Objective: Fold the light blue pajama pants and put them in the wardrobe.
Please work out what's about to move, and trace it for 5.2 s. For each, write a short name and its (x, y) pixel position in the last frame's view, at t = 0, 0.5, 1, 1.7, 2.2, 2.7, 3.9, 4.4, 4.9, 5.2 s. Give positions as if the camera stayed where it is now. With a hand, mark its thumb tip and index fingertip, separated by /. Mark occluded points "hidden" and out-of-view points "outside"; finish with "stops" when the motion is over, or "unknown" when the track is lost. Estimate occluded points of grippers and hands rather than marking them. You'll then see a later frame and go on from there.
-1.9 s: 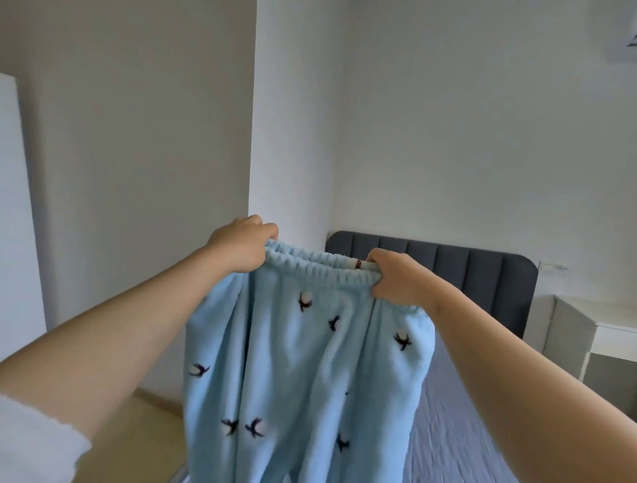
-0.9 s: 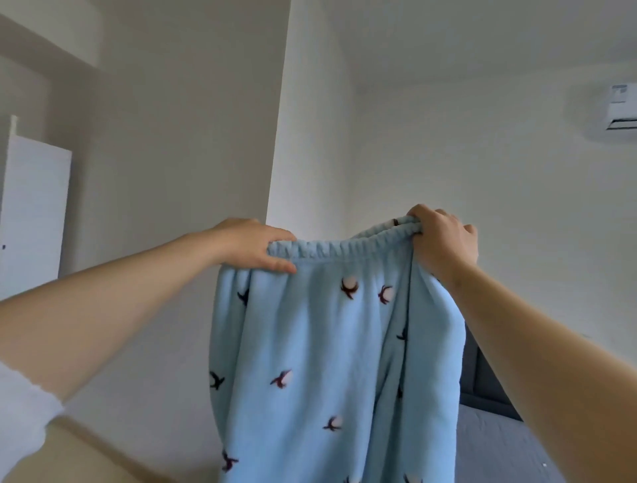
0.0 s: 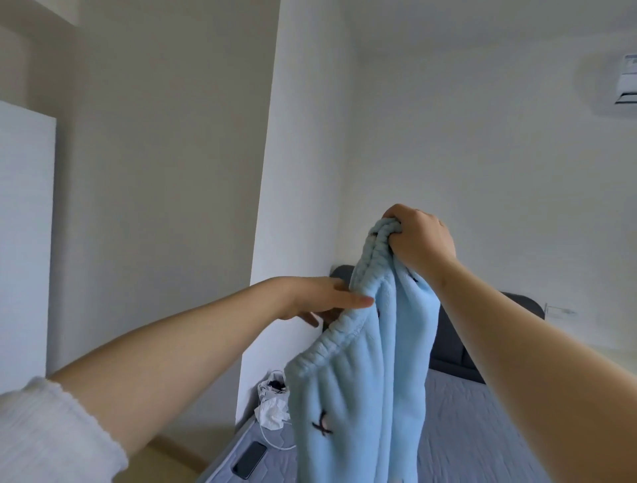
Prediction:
light blue pajama pants: (366, 388) (338, 396) (324, 402) (306, 413) (317, 437) (302, 427) (295, 394) (284, 375) (256, 360) (238, 340)
left hand: (372, 303)/(357, 311) (310, 300)/(313, 290) (303, 288)/(307, 270) (284, 298)/(277, 306) (303, 304)/(300, 322) (325, 287)/(326, 290) (261, 275)/(261, 255) (231, 243)/(243, 245) (218, 251)/(220, 232) (205, 208)/(204, 209)
right hand: (406, 230)/(383, 218) (408, 249)/(397, 246) (379, 292)/(366, 277) (366, 311)/(364, 308) (337, 314)/(337, 332) (336, 303)/(325, 303) (288, 308)/(308, 310) (313, 268)/(330, 262) (280, 247)/(275, 232) (282, 212)/(278, 205)

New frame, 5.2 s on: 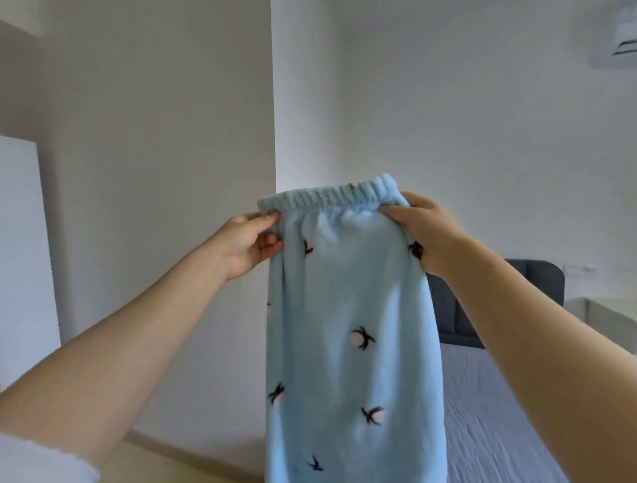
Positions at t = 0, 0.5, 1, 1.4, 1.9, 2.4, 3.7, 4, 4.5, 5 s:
light blue pajama pants: (353, 359) (355, 328) (360, 314) (358, 282) outside outside outside outside outside outside
left hand: (278, 213)/(280, 215) (288, 156)/(287, 180) (314, 174)/(315, 174) (294, 159)/(294, 158) (295, 430)/(296, 416) outside outside outside outside outside
right hand: (376, 206)/(373, 200) (400, 164)/(391, 180) (408, 190)/(405, 183) (411, 176)/(407, 161) (409, 449)/(391, 425) outside outside outside outside outside

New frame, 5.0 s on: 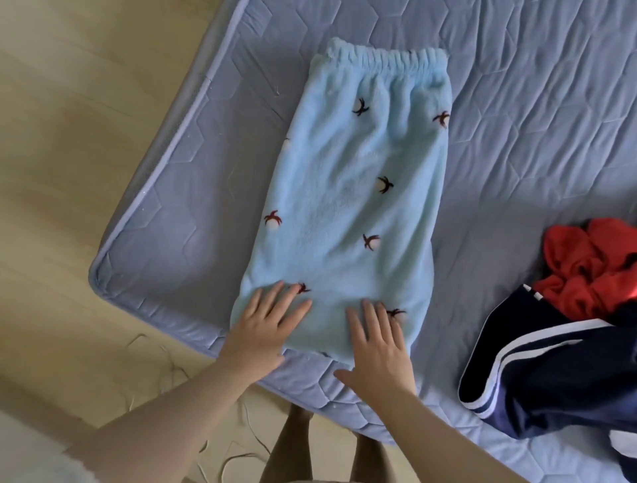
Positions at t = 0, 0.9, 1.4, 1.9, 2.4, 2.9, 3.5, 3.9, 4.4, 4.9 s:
light blue pajama pants: (350, 204) (359, 369) (380, 341) (379, 280) (369, 271) (365, 273) (287, 295) hidden hidden hidden
left hand: (272, 370)/(294, 312) outside/(307, 462) (323, 323)/(337, 294) (356, 300)/(358, 247) (365, 250)/(363, 211) (323, 260)/(314, 255) (167, 266)/(204, 266) unknown
right hand: (334, 373)/(350, 305) outside/(400, 478) (451, 340)/(453, 305) (410, 272)/(430, 230) (393, 248)/(409, 222) (428, 276)/(412, 291) (398, 253)/(360, 285) unknown

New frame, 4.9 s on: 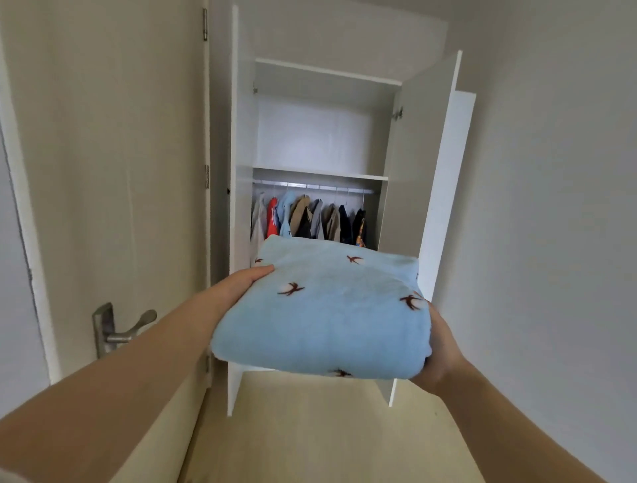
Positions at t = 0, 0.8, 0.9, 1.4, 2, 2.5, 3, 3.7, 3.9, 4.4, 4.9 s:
light blue pajama pants: (328, 309) (323, 213) (319, 206) (309, 163) (300, 139) (284, 153) (283, 155) (271, 153) stops
left hand: (277, 269)/(281, 278) (296, 196)/(299, 200) (293, 192)/(295, 196) (287, 152)/(292, 155) (282, 131)/(284, 132) (268, 142)/(271, 147) (285, 144)/(284, 144) (268, 144)/(268, 146) (269, 145)/(269, 144) (288, 158)/(291, 158) (303, 205)/(306, 204)
right hand: (407, 292)/(382, 297) (357, 207)/(349, 209) (351, 201)/(341, 204) (335, 158)/(327, 163) (318, 136)/(312, 135) (303, 148)/(302, 150) (298, 145)/(298, 145) (283, 145)/(285, 143) (284, 146)/(286, 143) (301, 158)/(300, 153) (315, 205)/(314, 204)

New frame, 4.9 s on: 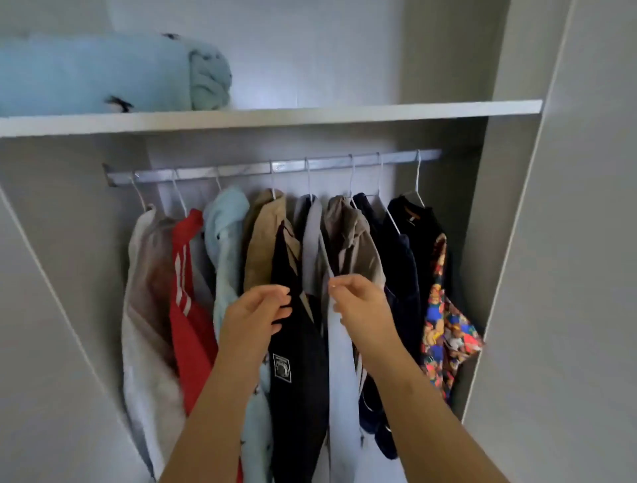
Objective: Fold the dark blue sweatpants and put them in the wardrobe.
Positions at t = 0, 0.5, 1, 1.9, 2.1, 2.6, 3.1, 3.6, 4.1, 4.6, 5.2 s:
left hand: (278, 291)/(289, 289) outside unknown
right hand: (328, 285)/(323, 286) outside unknown

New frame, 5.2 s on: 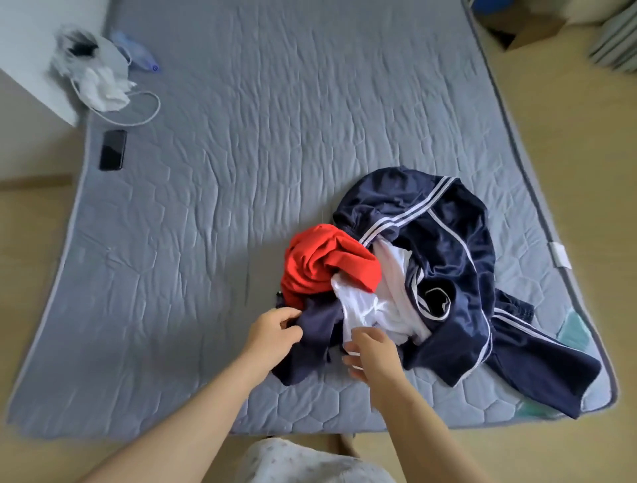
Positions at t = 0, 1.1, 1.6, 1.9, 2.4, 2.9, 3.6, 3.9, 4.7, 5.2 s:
dark blue sweatpants: (311, 337) (239, 260) (277, 264) (205, 291) (231, 282) (283, 321) (231, 253) outside hidden hidden
left hand: (294, 332)/(306, 316) (166, 196)/(98, 89) (175, 157)/(197, 173) unknown

